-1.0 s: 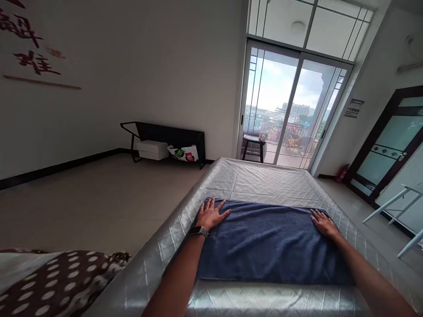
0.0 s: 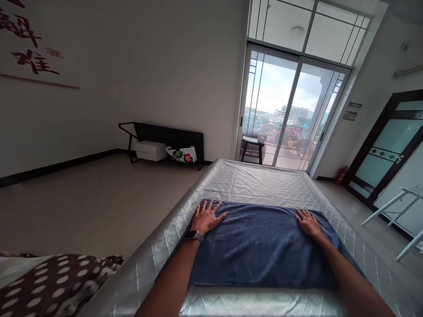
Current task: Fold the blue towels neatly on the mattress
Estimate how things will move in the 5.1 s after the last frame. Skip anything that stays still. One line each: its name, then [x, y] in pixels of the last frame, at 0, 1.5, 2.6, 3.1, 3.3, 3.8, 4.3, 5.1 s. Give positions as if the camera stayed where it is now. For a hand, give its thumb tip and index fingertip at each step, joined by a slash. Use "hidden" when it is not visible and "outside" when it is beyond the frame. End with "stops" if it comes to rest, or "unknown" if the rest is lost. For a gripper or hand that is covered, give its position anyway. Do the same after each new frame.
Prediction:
left hand: [227, 212]/[219, 201] [226, 212]/[220, 201] [208, 253]/[210, 234] [229, 227]/[227, 219] [241, 214]/[238, 205] [238, 216]/[234, 205] [235, 214]/[230, 204] [233, 213]/[229, 203]
right hand: [296, 215]/[295, 208] [315, 243]/[314, 231] [324, 247]/[320, 235] [317, 250]/[312, 236] [318, 251]/[313, 237] [306, 216]/[303, 210] [309, 215]/[310, 209] [338, 257]/[329, 247]

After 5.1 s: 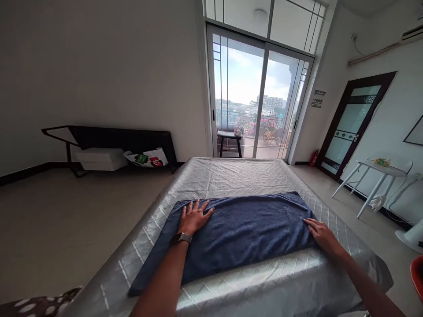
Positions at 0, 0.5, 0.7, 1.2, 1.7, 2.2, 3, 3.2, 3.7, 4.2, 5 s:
left hand: [212, 209]/[207, 200] [213, 209]/[207, 200] [213, 209]/[207, 200] [213, 209]/[207, 200] [213, 209]/[207, 200] [213, 210]/[207, 201] [228, 214]/[227, 205] [228, 214]/[227, 205] [228, 214]/[227, 205] [228, 214]/[227, 204] [197, 209]/[191, 202]
right hand: [309, 225]/[302, 219] [311, 225]/[310, 217] [316, 225]/[313, 219] [315, 224]/[310, 222] [296, 217]/[293, 212] [275, 202]/[272, 197] [249, 205]/[248, 197] [238, 207]/[239, 198] [238, 207]/[238, 198] [280, 199]/[279, 194] [289, 199]/[288, 193]

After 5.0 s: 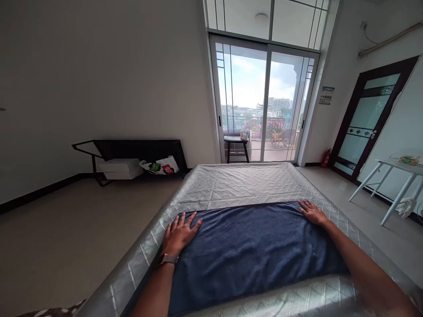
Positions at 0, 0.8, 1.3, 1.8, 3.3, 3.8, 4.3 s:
blue towel: [245, 247] [245, 247] [241, 240] [240, 244] [212, 251] [211, 250] [207, 249]
right hand: [299, 207]/[298, 200] [323, 216]/[319, 215] [347, 259]/[351, 270] [350, 254]/[356, 268] outside/[114, 316] outside outside

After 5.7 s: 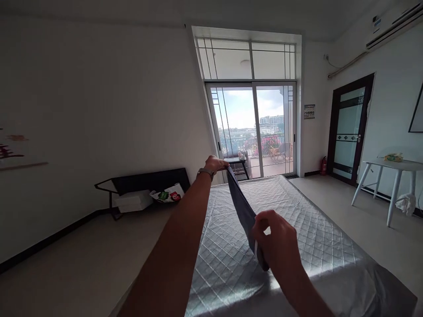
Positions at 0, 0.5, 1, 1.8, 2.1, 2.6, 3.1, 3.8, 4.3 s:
blue towel: [245, 214] [278, 208] [267, 229] [241, 247] stops
right hand: [263, 221]/[256, 223] [304, 193]/[301, 196] [233, 250]/[226, 261] [219, 266]/[217, 273] [256, 218]/[254, 214] [258, 220]/[260, 213] stops

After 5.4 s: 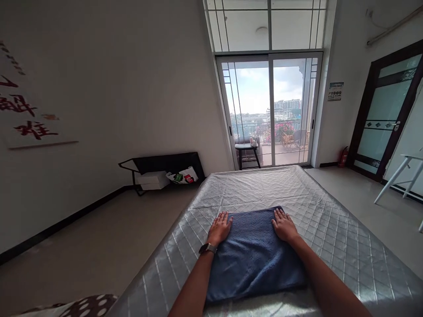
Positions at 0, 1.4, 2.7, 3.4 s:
left hand: [230, 218]/[229, 213] [223, 257]/[218, 243] [217, 288]/[215, 274] [239, 239]/[236, 228]
right hand: [272, 219]/[274, 210] [279, 246]/[279, 232] [284, 257]/[283, 239] [283, 257]/[284, 240]

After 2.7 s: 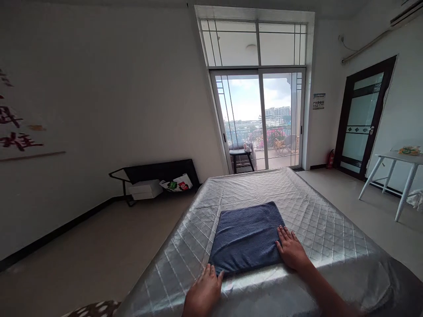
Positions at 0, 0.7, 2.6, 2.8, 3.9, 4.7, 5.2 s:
left hand: [220, 273]/[217, 264] [238, 232]/[234, 223] [230, 217]/[227, 211] [227, 218]/[223, 213] [239, 217]/[236, 211] [228, 214]/[222, 211] [264, 215]/[263, 208]
right hand: [276, 241]/[276, 228] [276, 241]/[276, 229] [266, 211]/[266, 204] stops

